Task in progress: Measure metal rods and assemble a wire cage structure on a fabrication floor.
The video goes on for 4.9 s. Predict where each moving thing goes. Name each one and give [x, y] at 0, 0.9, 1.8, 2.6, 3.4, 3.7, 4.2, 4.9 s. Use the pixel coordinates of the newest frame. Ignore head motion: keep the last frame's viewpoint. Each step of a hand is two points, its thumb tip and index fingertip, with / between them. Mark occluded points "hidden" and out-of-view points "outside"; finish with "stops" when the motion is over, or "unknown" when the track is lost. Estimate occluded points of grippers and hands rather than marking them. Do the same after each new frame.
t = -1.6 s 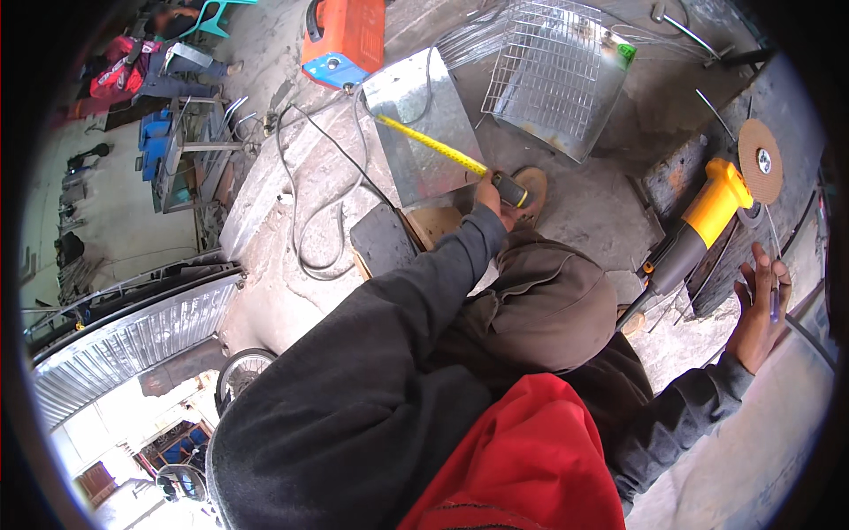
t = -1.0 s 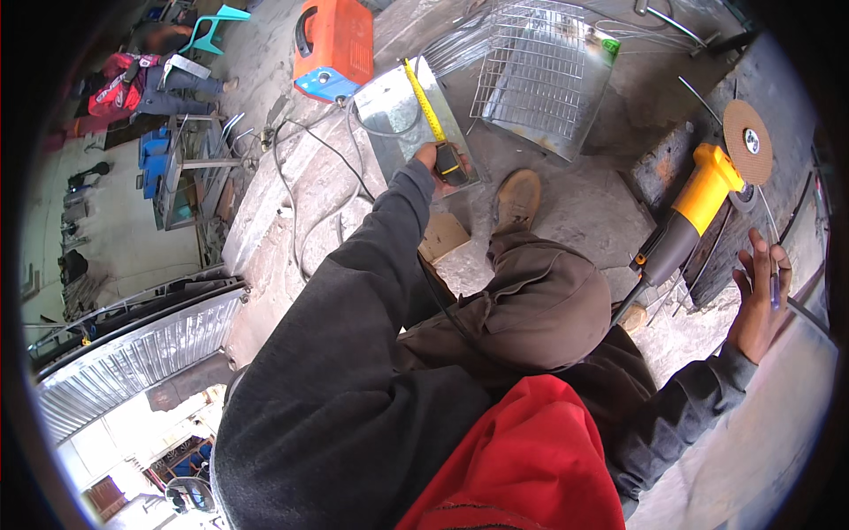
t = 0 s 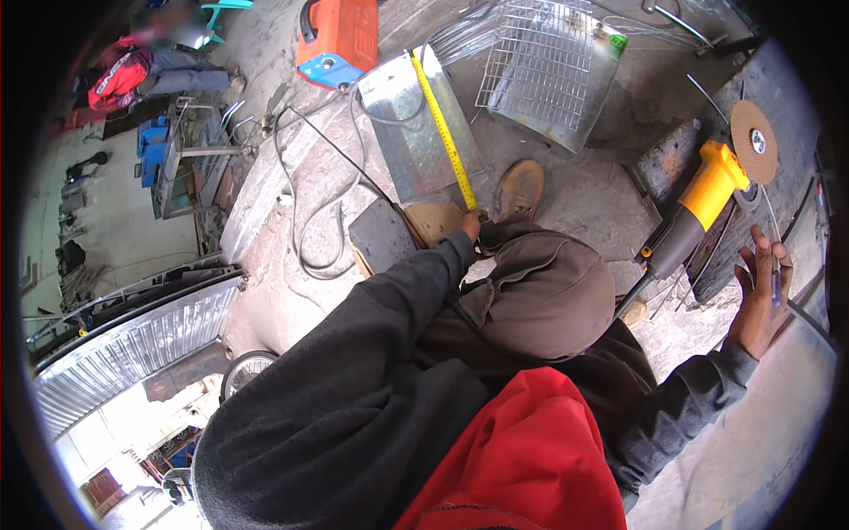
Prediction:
black and yellow tape measure: [486, 233] [435, 178] [416, 168] [707, 202] [741, 255] [759, 200] [772, 185] [783, 239]
white and purple marker pen: [776, 282] [796, 329] [783, 289] [745, 250] [787, 330] [811, 364] [788, 273] [807, 302]
thin metal rod: hidden hidden [710, 230] [729, 232] [796, 244] [801, 203] [806, 169] [797, 166]
left hand: [475, 208]/[490, 220] [435, 147]/[438, 153] [430, 168]/[417, 143] [751, 169]/[752, 156] [784, 235]/[783, 237] [779, 131]/[794, 154] [758, 93]/[775, 109] [776, 144]/[785, 167]
right hand: [767, 245]/[760, 235] [798, 294]/[796, 285] [790, 260]/[780, 252] [714, 247]/[723, 247] [771, 300]/[782, 313] [820, 331]/[815, 336] [738, 218]/[786, 249] [773, 222]/[802, 266]

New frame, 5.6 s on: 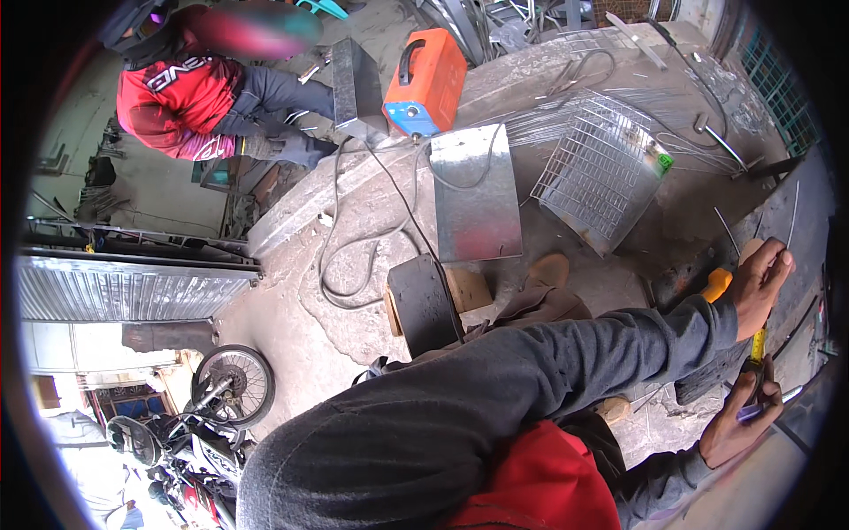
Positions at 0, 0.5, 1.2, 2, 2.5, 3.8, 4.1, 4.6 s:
black and yellow tape measure: [752, 384] [749, 409] [752, 399] [723, 409] [715, 395] [714, 397] [711, 401] [702, 415]
white and purple marker pen: [769, 403] [769, 418] [767, 409] [780, 402] [774, 392] [766, 388] [765, 386] [756, 382]
thin metal rod: [788, 245] [765, 198] [776, 212] [773, 212] [772, 283] [784, 301] [767, 281] [746, 248]
left hand: [787, 259]/[783, 272] [768, 196]/[773, 215] [779, 211]/[782, 228] [768, 199]/[775, 205] [777, 262]/[785, 250] [782, 292]/[791, 283] [769, 245]/[778, 239] [747, 200]/[762, 199]
right hand: [754, 374]/[760, 384] [758, 395]/[764, 388] [748, 389]/[751, 387] [763, 386]/[755, 387] [761, 368]/[754, 372] [754, 363]/[752, 368] [749, 360]/[747, 370] [734, 369]/[736, 368]

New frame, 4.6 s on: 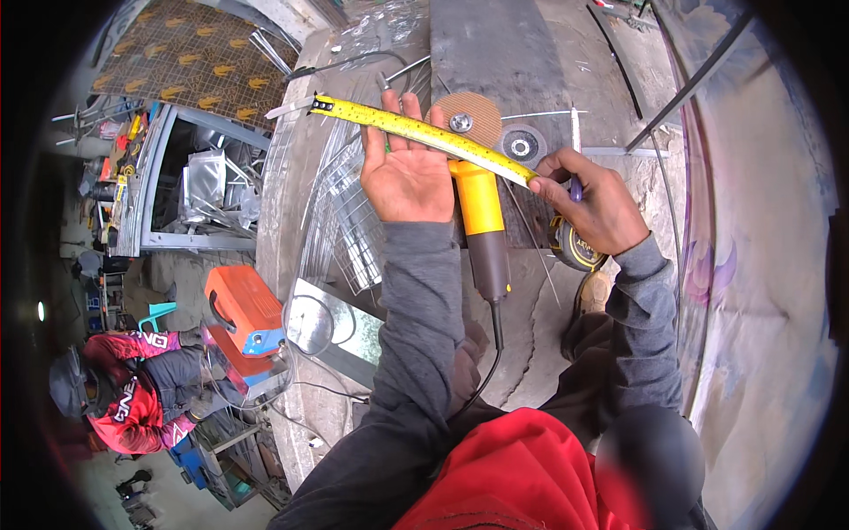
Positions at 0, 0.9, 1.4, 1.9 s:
black and yellow tape measure: [578, 244] [580, 243] [594, 241] [557, 205]
thin metal rod: [414, 143] [419, 136] [426, 124] [407, 122]
left hand: [366, 132]/[376, 106] [365, 120]/[376, 95] [489, 128]/[489, 131] [461, 117]/[461, 124]
right hand: [540, 188]/[549, 179] [546, 187]/[548, 188] [564, 181]/[564, 181] [540, 175]/[557, 164]

